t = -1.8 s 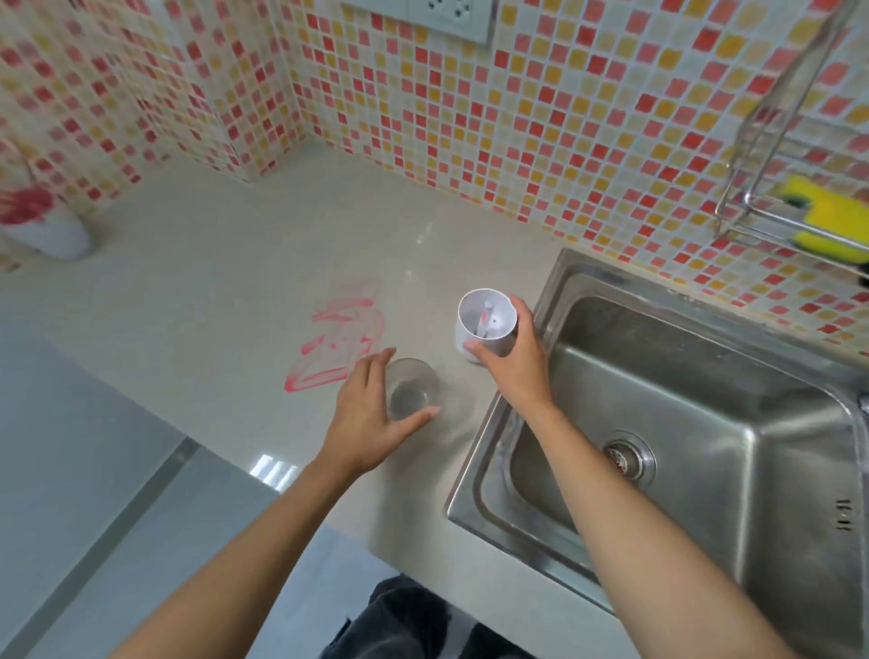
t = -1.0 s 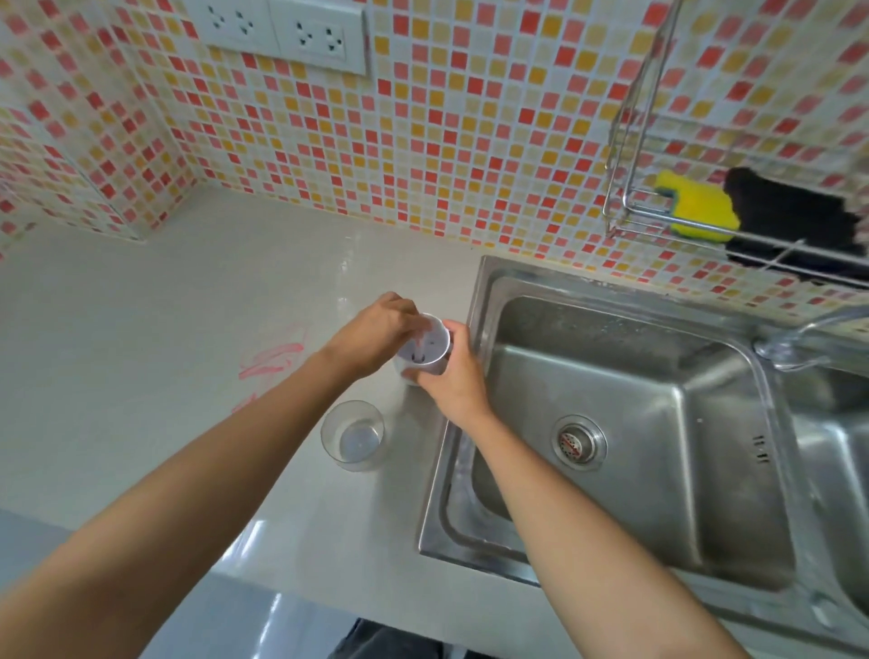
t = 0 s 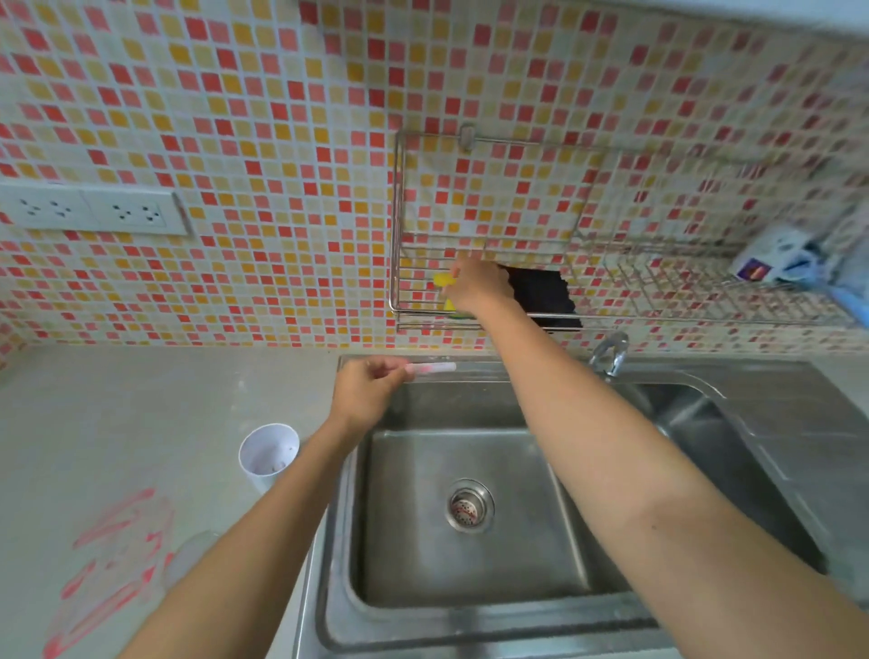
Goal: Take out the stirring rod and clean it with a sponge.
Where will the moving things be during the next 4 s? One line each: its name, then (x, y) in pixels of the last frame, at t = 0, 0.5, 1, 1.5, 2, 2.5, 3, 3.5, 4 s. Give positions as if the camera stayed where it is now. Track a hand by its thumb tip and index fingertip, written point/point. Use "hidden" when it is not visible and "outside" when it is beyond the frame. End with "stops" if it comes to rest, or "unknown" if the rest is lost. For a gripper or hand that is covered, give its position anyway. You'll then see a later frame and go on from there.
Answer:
small white stirring rod: (430, 368) (477, 367) (491, 379) (504, 391) (516, 402) (506, 391) (510, 396) (515, 403) (520, 410)
yellow and green sponge: (448, 288) (502, 374) (522, 408) (541, 414) (527, 405) (522, 398) (527, 396) (511, 407) (523, 401)
left hand: (413, 369)/(414, 371) (475, 365)/(475, 364) (509, 393)/(518, 391) (524, 398)/(526, 396) (513, 405)/(523, 410) (509, 393)/(508, 394) (496, 395)/(498, 409) (485, 389)/(495, 417) (516, 414)/(510, 409)
right hand: (448, 286)/(456, 274) (508, 371)/(502, 338) (534, 401)/(521, 376) (549, 408)/(540, 379) (538, 416)/(534, 393) (522, 406)/(513, 378) (530, 405)/(529, 379) (517, 428)/(509, 393) (533, 418)/(527, 399)

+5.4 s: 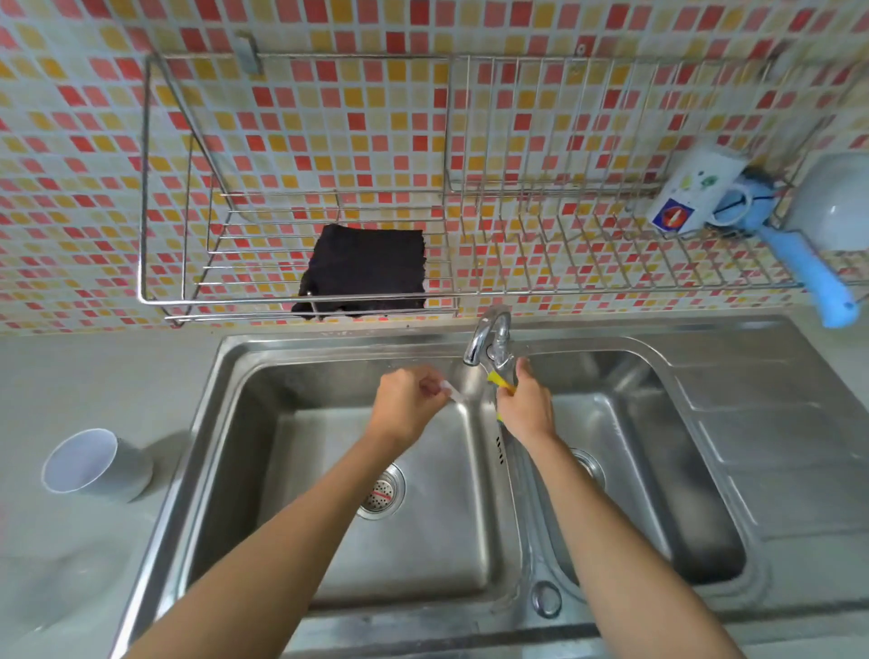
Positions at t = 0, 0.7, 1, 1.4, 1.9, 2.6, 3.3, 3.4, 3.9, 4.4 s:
small white stirring rod: (452, 393) (467, 384) (458, 395) (452, 403) (346, 432) (359, 427) (347, 463) (342, 457) (289, 483) (180, 403)
yellow and green sponge: (501, 383) (492, 386) (506, 417) (483, 432) (470, 432) (494, 379) (434, 436) (435, 438) (411, 444) (246, 220)
left hand: (445, 391)/(441, 388) (470, 390)/(462, 386) (464, 396)/(461, 386) (445, 386)/(443, 378) (346, 430)/(343, 423) (363, 427)/(359, 421) (345, 469)/(346, 464) (341, 466)/(343, 462) (286, 494)/(285, 492) (164, 399)/(164, 390)
right hand: (506, 390)/(523, 358) (498, 390)/(507, 350) (514, 405)/(521, 381) (469, 409)/(473, 405) (457, 399)/(447, 409) (487, 350)/(487, 348) (428, 440)/(429, 445) (428, 443)/(430, 448) (400, 454)/(399, 454) (213, 200)/(246, 185)

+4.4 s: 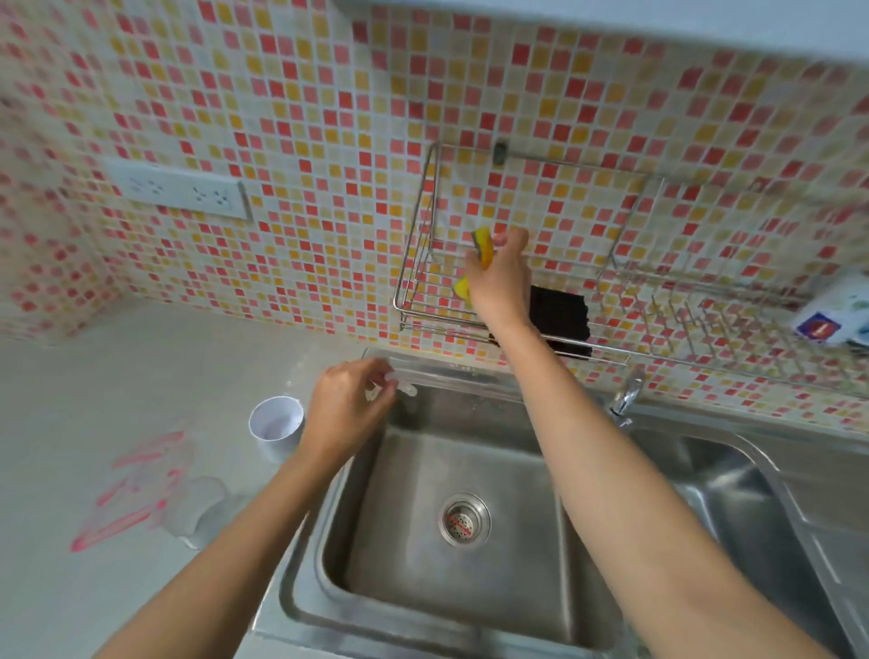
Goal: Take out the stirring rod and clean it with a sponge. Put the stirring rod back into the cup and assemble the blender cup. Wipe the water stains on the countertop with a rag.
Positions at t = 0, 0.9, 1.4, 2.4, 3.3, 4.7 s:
white blender cup top: (278, 427) (278, 427) (279, 423) (265, 464) (196, 466) (214, 466)
small white stirring rod: (402, 386) (272, 391) (262, 414) (248, 466) hidden hidden
yellow and green sponge: (475, 262) (460, 295) stops
left hand: (394, 380)/(391, 374) (258, 384)/(261, 378) (252, 416)/(257, 408) (193, 549)/(178, 489) (240, 498)/(214, 447) (444, 339)/(425, 281)
right hand: (473, 245)/(495, 239) (342, 391)/(339, 371) (264, 459)/(291, 409) (283, 494)/(273, 438) (204, 451)/(220, 414) (482, 307)/(505, 281)

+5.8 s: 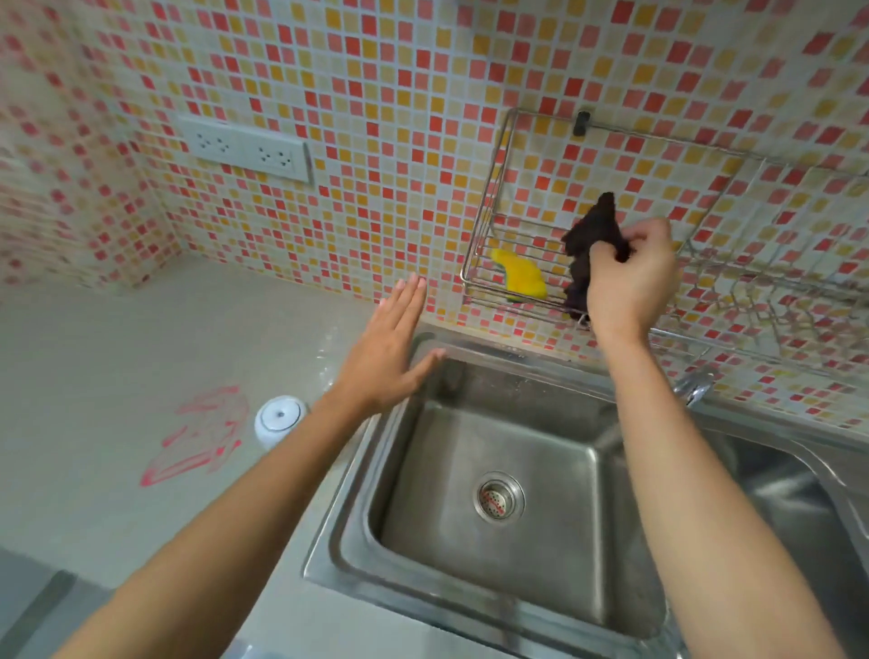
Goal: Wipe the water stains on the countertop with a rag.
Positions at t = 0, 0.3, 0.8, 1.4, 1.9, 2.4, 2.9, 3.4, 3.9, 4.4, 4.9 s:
white blender cup top: (281, 421) (281, 421) (267, 427) (134, 358) (84, 321) (108, 314) (171, 305) (159, 287) (161, 294) (158, 285) (178, 298)
clear plastic cup: hidden (271, 459) (249, 454) (139, 385) (93, 345) (119, 337) (175, 331) (168, 315) (170, 319) (168, 310) (184, 324)
black rag: (592, 251) (409, 365) (312, 473) (173, 513) (142, 480) (208, 419) (283, 371) (300, 346) (344, 387) (343, 344) (215, 426)
left hand: (448, 343)/(424, 275) (307, 404)/(282, 349) (277, 470)/(273, 412) (163, 397)/(145, 345) (114, 357)/(97, 311) (135, 349)/(122, 307) (191, 339)/(178, 300) (181, 320)/(167, 283) (180, 330)/(166, 285) (176, 318)/(166, 281) (196, 332)/(179, 292)
right hand: (610, 245)/(621, 238) (430, 346)/(433, 337) (309, 463)/(324, 455) (121, 535)/(137, 490) (112, 485)/(141, 448) (191, 410)/(214, 385) (264, 357)/(286, 340) (279, 332)/(301, 318) (326, 370)/(350, 356) (320, 328)/(340, 314) (194, 419)/(216, 393)

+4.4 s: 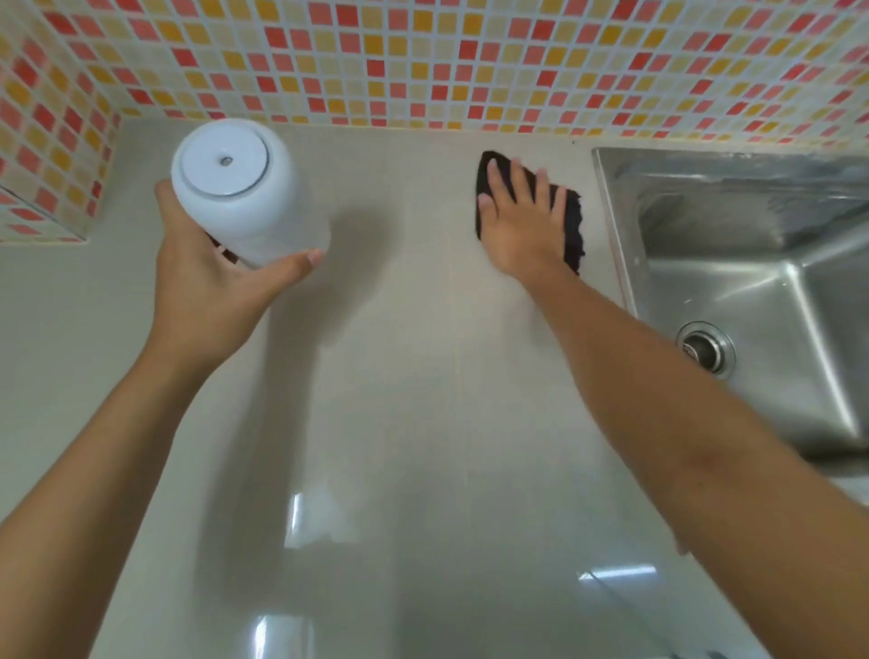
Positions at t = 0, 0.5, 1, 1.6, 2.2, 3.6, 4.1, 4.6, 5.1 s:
white blender cup top: (240, 186) (303, 205) (378, 218) (408, 218) (403, 186) (465, 301) (459, 305) stops
clear plastic cup: (292, 239) (340, 256) (402, 268) (426, 268) (407, 246) (459, 341) stops
black rag: (530, 213) (459, 408) (397, 515) (572, 285) (491, 430) (611, 384) (615, 414) (665, 416) outside
left hand: (314, 250)/(231, 173) (364, 267)/(285, 191) (431, 284)/(357, 209) (465, 277)/(383, 204) (455, 256)/(370, 165) (503, 363)/(436, 300) (594, 349)/(586, 310) (624, 365)/(612, 350) outside
right hand: (485, 196)/(498, 163) (406, 405)/(410, 354) (337, 536)/(335, 470) (532, 263)/(547, 231) (433, 436)/(438, 380) (561, 371)/(570, 328) (658, 376)/(655, 345) (711, 390)/(711, 383) outside

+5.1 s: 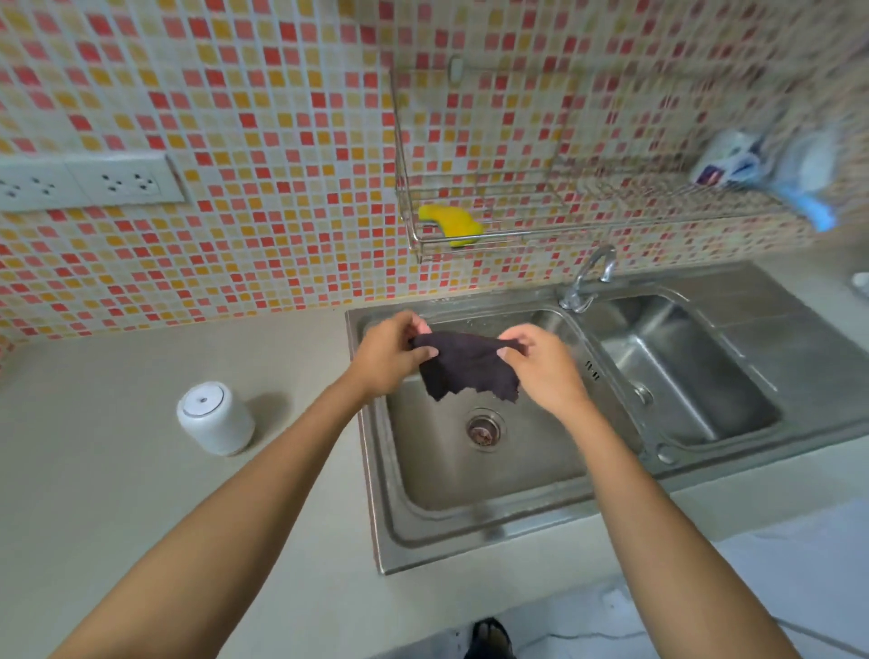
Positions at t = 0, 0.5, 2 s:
black rag: (468, 364) (577, 203) (527, 217)
left hand: (434, 348)/(428, 338) (539, 174)/(538, 156) (495, 217)/(440, 193)
right hand: (501, 352)/(497, 344) (611, 176)/(617, 162) (540, 198)/(535, 188)

